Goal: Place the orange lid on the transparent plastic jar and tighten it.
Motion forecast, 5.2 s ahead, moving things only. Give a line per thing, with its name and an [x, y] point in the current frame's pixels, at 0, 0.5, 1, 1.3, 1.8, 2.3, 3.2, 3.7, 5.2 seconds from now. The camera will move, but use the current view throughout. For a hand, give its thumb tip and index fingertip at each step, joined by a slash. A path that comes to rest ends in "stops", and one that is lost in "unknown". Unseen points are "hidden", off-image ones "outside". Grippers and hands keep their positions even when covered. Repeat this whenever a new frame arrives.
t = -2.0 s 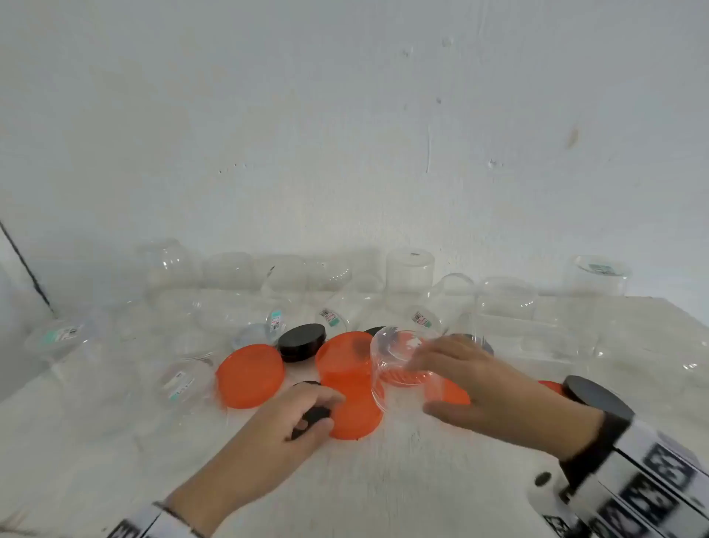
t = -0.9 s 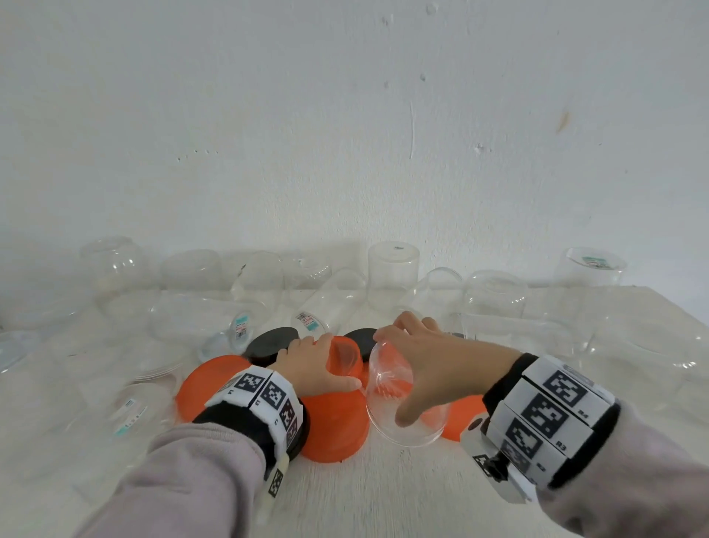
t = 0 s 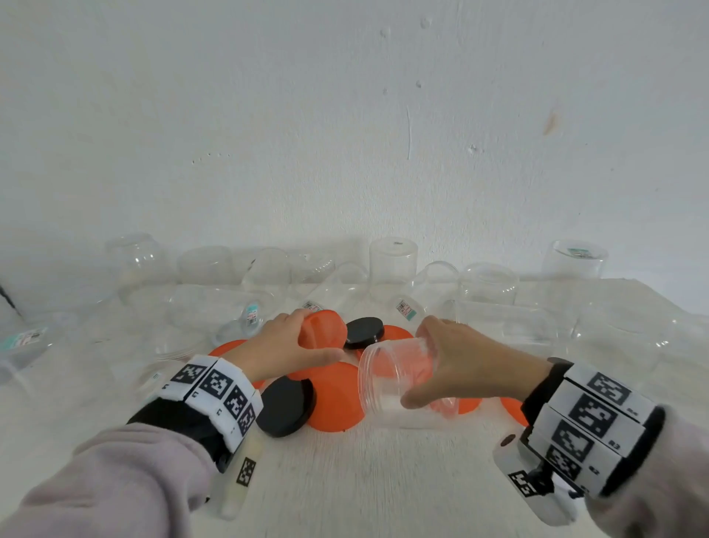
short wide transparent plastic jar: [403, 383] [405, 389] [400, 402] [404, 412] [408, 433] [404, 436] stops
orange lid: [322, 332] [332, 335] [361, 348] [382, 355] [419, 381] [407, 384] [399, 394] [400, 397] [404, 401]
left hand: [343, 355]/[313, 310] [360, 356]/[326, 309] [384, 372]/[350, 319] [406, 378]/[366, 320] [448, 419]/[403, 331] [415, 436]/[376, 328] [399, 449]/[380, 365] [406, 457]/[377, 360] [403, 455]/[377, 366]
right hand: [401, 403]/[414, 348] [408, 417]/[423, 376] [415, 447]/[407, 362] [421, 457]/[406, 364] [421, 459]/[405, 372] [426, 439]/[408, 337] [396, 435]/[360, 353] [392, 437]/[354, 356] [391, 441]/[358, 362]

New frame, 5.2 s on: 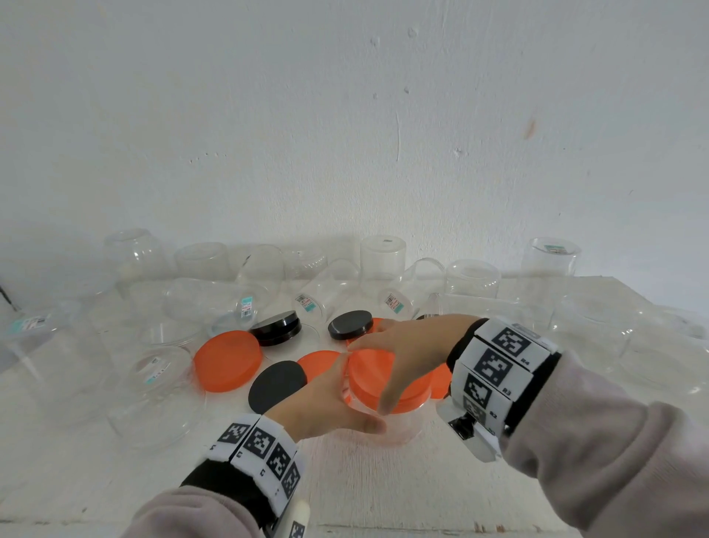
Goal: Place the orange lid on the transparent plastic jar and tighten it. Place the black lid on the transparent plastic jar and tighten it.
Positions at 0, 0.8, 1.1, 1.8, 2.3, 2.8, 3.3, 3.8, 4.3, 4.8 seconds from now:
short wide transparent plastic jar: [388, 419] [389, 419] [390, 419] [389, 419] [389, 419] [389, 419] [389, 421] [396, 419] [376, 372] [329, 311]
orange lid: [387, 379] [389, 379] [389, 378] [389, 379] [389, 380] [388, 380] [388, 380] [395, 374] [374, 328] [321, 272]
tall transparent plastic jar: [412, 287] [412, 287] [412, 287] [412, 287] [412, 287] [412, 287] [412, 287] [412, 287] [412, 287] [421, 270]
left hand: [386, 431]/[364, 353] [386, 427]/[364, 350] [386, 430]/[367, 352] [388, 427]/[366, 350] [390, 429]/[366, 352] [391, 433]/[371, 353] [390, 434]/[372, 354] [399, 424]/[373, 327] [375, 379]/[357, 308] [337, 308]/[309, 266]
right hand: [373, 416]/[346, 347] [349, 394]/[378, 347] [361, 401]/[362, 344] [361, 414]/[372, 346] [362, 413]/[361, 340] [378, 417]/[355, 343] [366, 412]/[356, 340] [374, 388]/[373, 330] [385, 298]/[387, 290] [395, 306]/[378, 284]

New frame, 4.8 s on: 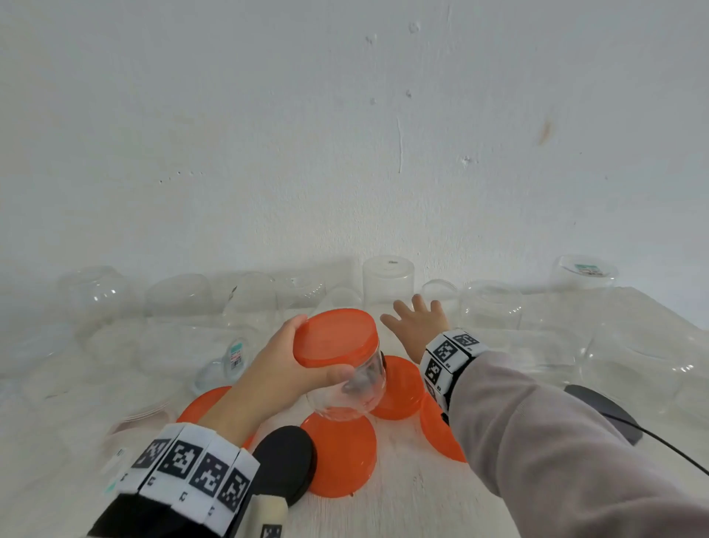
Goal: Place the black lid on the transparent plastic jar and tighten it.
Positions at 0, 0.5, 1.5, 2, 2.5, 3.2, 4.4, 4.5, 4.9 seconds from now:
short wide transparent plastic jar: [347, 383] [327, 362] [407, 323] [419, 329] [425, 341] stops
orange lid: [336, 337] [314, 320] [412, 287] [423, 299] [415, 316] stops
tall transparent plastic jar: [436, 297] [434, 296] [495, 273] [500, 285] [454, 292] [427, 372] [416, 447] [420, 452] [422, 460]
black lid: [361, 375] [361, 375] [361, 375] [365, 370] [369, 365] [345, 371] [431, 404] [437, 405] [455, 407]
left hand: [354, 370]/[311, 307] [344, 352]/[312, 299] [426, 314]/[375, 268] [427, 324]/[381, 284] [387, 369]/[365, 341] [370, 344]/[357, 358] [454, 382]/[417, 370] [460, 388]/[423, 368] [473, 412]/[440, 355]
right hand: [410, 342]/[387, 315] [421, 340]/[392, 315] [513, 283]/[528, 239] [526, 281]/[550, 279] [502, 299]/[500, 314] [459, 393]/[432, 392] [432, 519]/[405, 395] [425, 500]/[407, 379] [423, 491]/[412, 376]

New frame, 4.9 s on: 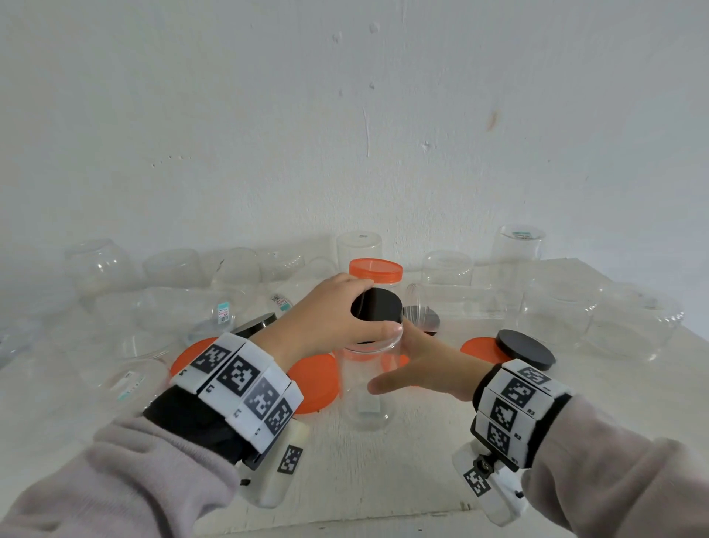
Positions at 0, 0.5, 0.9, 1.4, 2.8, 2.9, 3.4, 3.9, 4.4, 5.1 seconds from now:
black lid: [376, 307] [367, 318] stops
left hand: [400, 325]/[383, 292] [384, 359]/[342, 284] [386, 373]/[363, 310] [387, 368]/[364, 306] [388, 366]/[363, 307] [388, 366]/[364, 307] [388, 366]/[362, 309] stops
right hand: [366, 391]/[365, 314] [384, 353]/[368, 274] [369, 351]/[323, 304] [330, 344]/[363, 305] [340, 349]/[335, 307] [344, 351]/[331, 308] [335, 348]/[340, 313] [337, 351]/[341, 310] [345, 355]/[342, 308] [357, 357]/[330, 310]

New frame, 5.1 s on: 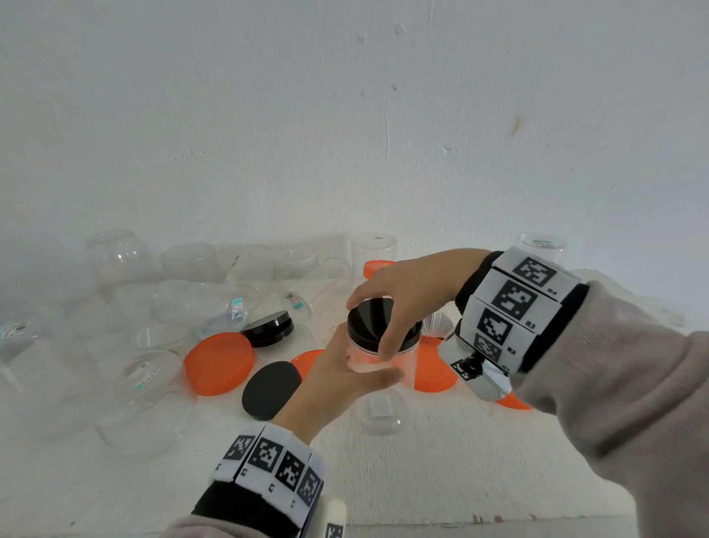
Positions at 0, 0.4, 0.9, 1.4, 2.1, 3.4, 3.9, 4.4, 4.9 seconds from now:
right hand: [374, 360]/[346, 311] [384, 360]/[338, 318] [376, 361]/[340, 317] [369, 357]/[341, 315] [351, 351]/[363, 308] [363, 359]/[348, 311] [354, 355]/[357, 316] [365, 358]/[345, 307] [357, 353]/[352, 314]

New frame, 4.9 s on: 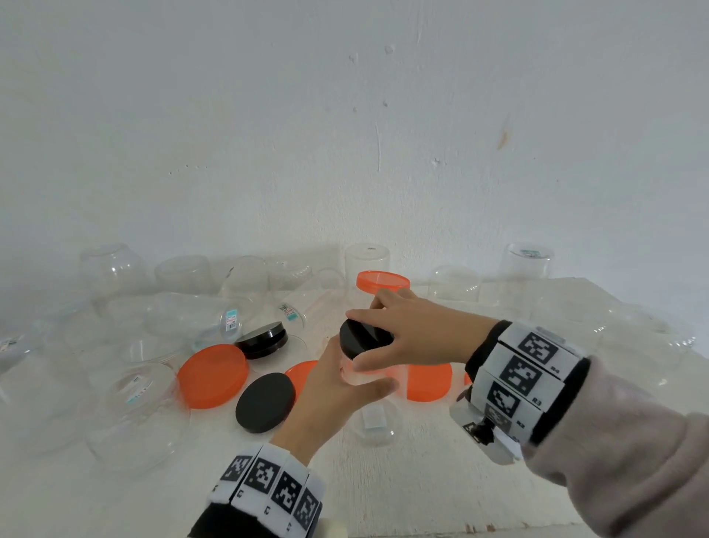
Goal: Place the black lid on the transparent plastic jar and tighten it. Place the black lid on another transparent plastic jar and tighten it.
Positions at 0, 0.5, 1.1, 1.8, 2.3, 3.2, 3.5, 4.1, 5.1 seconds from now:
tall transparent plastic jar: [373, 397] [369, 392] [372, 391] [622, 206] [578, 270] hidden hidden [571, 267] [571, 267]
black lid: [368, 339] [370, 337] [376, 339] [668, 164] [584, 241] hidden hidden [580, 233] [580, 233]
black lid: [265, 402] [265, 402] [267, 402] [270, 401] [255, 409] [358, 348] [369, 348] [333, 310] [316, 277]
tall transparent plastic jar: [524, 278] [524, 278] [524, 278] [524, 278] [524, 278] [524, 278] [541, 260] [464, 251] [350, 357]
left hand: [394, 382]/[366, 326] [386, 388]/[368, 325] [304, 401]/[288, 364] [299, 410]/[280, 379] [282, 420]/[260, 390] [371, 351]/[347, 315] [388, 347]/[355, 313] [335, 293]/[339, 292] [331, 265]/[338, 258]
right hand: [348, 363]/[345, 324] [347, 356]/[346, 309] [356, 362]/[355, 310] [637, 191]/[662, 147] [582, 259]/[589, 233] [514, 258]/[513, 234] [526, 266]/[516, 228] [492, 260]/[495, 264] [378, 431]/[361, 375]

